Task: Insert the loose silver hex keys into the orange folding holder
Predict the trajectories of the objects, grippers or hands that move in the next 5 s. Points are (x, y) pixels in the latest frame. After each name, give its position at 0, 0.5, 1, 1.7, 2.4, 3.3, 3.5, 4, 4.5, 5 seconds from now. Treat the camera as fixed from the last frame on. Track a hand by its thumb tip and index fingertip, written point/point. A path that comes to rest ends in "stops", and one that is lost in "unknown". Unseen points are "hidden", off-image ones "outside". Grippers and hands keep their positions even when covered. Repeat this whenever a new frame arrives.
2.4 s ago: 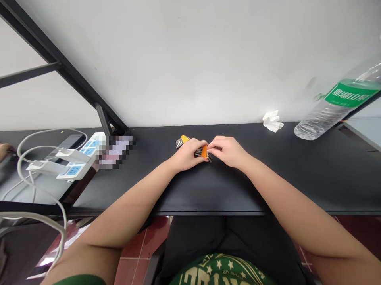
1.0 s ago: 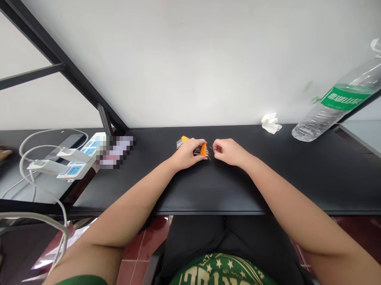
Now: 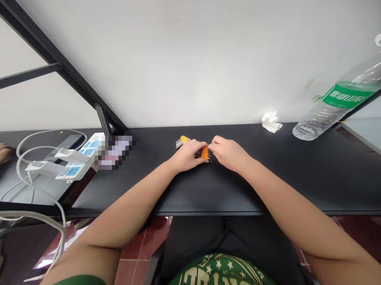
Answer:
orange hex key holder: (204, 153) (206, 150) (204, 149) (220, 141) (227, 134) stops
orange hex key holder: (183, 139) (183, 139) (183, 139) (185, 140) (192, 145) (202, 147) stops
left hand: (208, 160)/(209, 149) (212, 158)/(210, 145) (209, 159)/(208, 149) (184, 138)/(178, 129) (196, 152)/(193, 142) (203, 155)/(201, 149) (203, 154)/(200, 149) (203, 156)/(202, 149) stops
right hand: (213, 150)/(211, 155) (209, 142)/(213, 146) (203, 154)/(209, 152) (223, 138)/(225, 135) (225, 136)/(224, 134) (208, 154)/(209, 153) (210, 152)/(211, 151) (206, 153)/(208, 155) (208, 143)/(213, 151) (210, 145)/(212, 153)

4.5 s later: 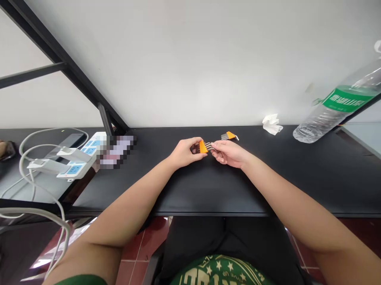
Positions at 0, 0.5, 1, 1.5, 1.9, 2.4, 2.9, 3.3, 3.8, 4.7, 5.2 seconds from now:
orange hex key holder: (202, 147) (204, 148) (195, 145) (197, 146) (197, 146) (199, 147) (207, 153) (206, 155) (198, 146) stops
bunch of silver hex keys: (209, 146) (210, 148) (215, 141) (218, 148) (219, 149) (209, 158) stops
left hand: (206, 155)/(203, 149) (207, 157)/(205, 150) (199, 152)/(197, 148) (200, 153)/(198, 149) (200, 153)/(198, 149) (201, 155)/(200, 149) (211, 162)/(210, 153) (209, 162)/(207, 154) (202, 153)/(197, 149) stops
right hand: (210, 143)/(214, 152) (212, 146)/(214, 154) (218, 136)/(223, 144) (222, 142)/(226, 149) (225, 143)/(229, 147) (219, 158)/(219, 157) (207, 151)/(212, 157) (207, 148)/(211, 155) (214, 139)/(220, 147) (224, 146)/(225, 148) (221, 152)/(219, 154)

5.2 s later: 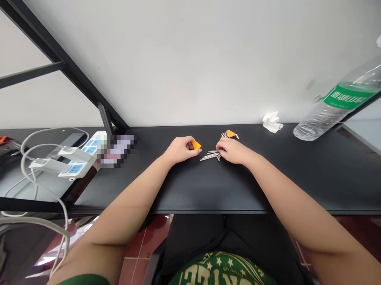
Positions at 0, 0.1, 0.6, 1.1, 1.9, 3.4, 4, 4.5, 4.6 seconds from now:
large silver hex key: hidden hidden hidden hidden hidden (209, 150) (207, 155) stops
left hand: (201, 151)/(196, 148) (201, 151)/(195, 148) (201, 152)/(196, 148) (202, 155)/(203, 144) (202, 153)/(199, 149) (201, 155)/(198, 151) (204, 157)/(199, 153) stops
right hand: (221, 151)/(218, 153) (223, 149)/(220, 152) (227, 148)/(221, 150) (216, 158)/(217, 154) (233, 139)/(232, 140) (219, 148)/(218, 153) (216, 152)/(215, 153) (221, 156)/(222, 156) (219, 153)/(219, 154)

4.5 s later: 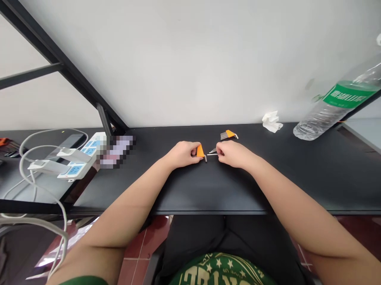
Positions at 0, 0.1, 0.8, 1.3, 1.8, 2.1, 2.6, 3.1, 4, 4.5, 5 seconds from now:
silver hex key: hidden hidden hidden hidden hidden hidden hidden hidden (217, 150) (221, 136) (222, 137)
right hand: (221, 156)/(222, 156) (219, 153)/(219, 154) (218, 148)/(217, 153) (210, 155)/(208, 151) (220, 150)/(219, 151) (222, 152)/(222, 154) (218, 151)/(218, 153) (208, 153)/(207, 153) (224, 152)/(225, 155) (218, 141)/(223, 144) (218, 143)/(222, 145)

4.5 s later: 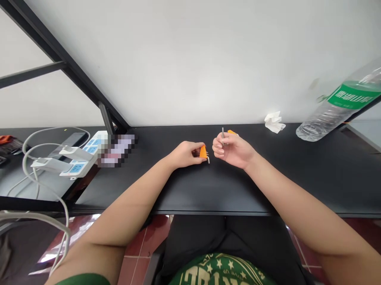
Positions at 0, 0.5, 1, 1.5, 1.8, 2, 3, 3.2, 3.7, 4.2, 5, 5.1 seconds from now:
silver hex key: (223, 136) (224, 137) (210, 150) (210, 151) hidden hidden hidden hidden hidden hidden hidden hidden
thin silver hex key: hidden hidden hidden hidden hidden hidden (219, 148) (217, 148) (210, 149) stops
right hand: (220, 141)/(225, 144) (219, 143)/(224, 145) (217, 152)/(217, 154) (211, 152)/(210, 151) (216, 145)/(217, 140) (216, 146)/(217, 141) (227, 150)/(226, 152) (226, 156)/(227, 155) (219, 151)/(217, 155) (217, 152)/(214, 158) (217, 149)/(214, 154) (215, 151)/(211, 155)

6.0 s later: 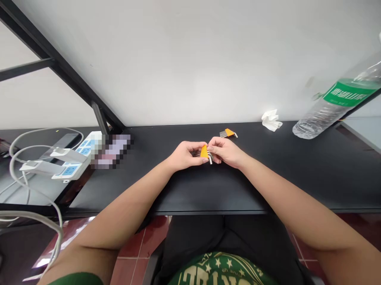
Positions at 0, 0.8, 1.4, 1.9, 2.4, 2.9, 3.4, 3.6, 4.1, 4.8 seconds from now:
thin silver hex key: hidden (222, 153) (216, 155) (210, 143) (210, 144) (209, 144) (210, 143) (211, 143) (209, 145) hidden
left hand: (209, 161)/(208, 156) (203, 162)/(205, 144) (203, 159)/(204, 150) (205, 158)/(206, 148) stops
right hand: (206, 147)/(211, 151) (228, 151)/(226, 152) (224, 155)/(224, 153) (218, 145)/(219, 146) (217, 145)/(219, 146) (217, 144)/(219, 147) (217, 144)/(219, 146) (218, 144)/(219, 145) (217, 144)/(217, 148) (222, 146)/(224, 146)

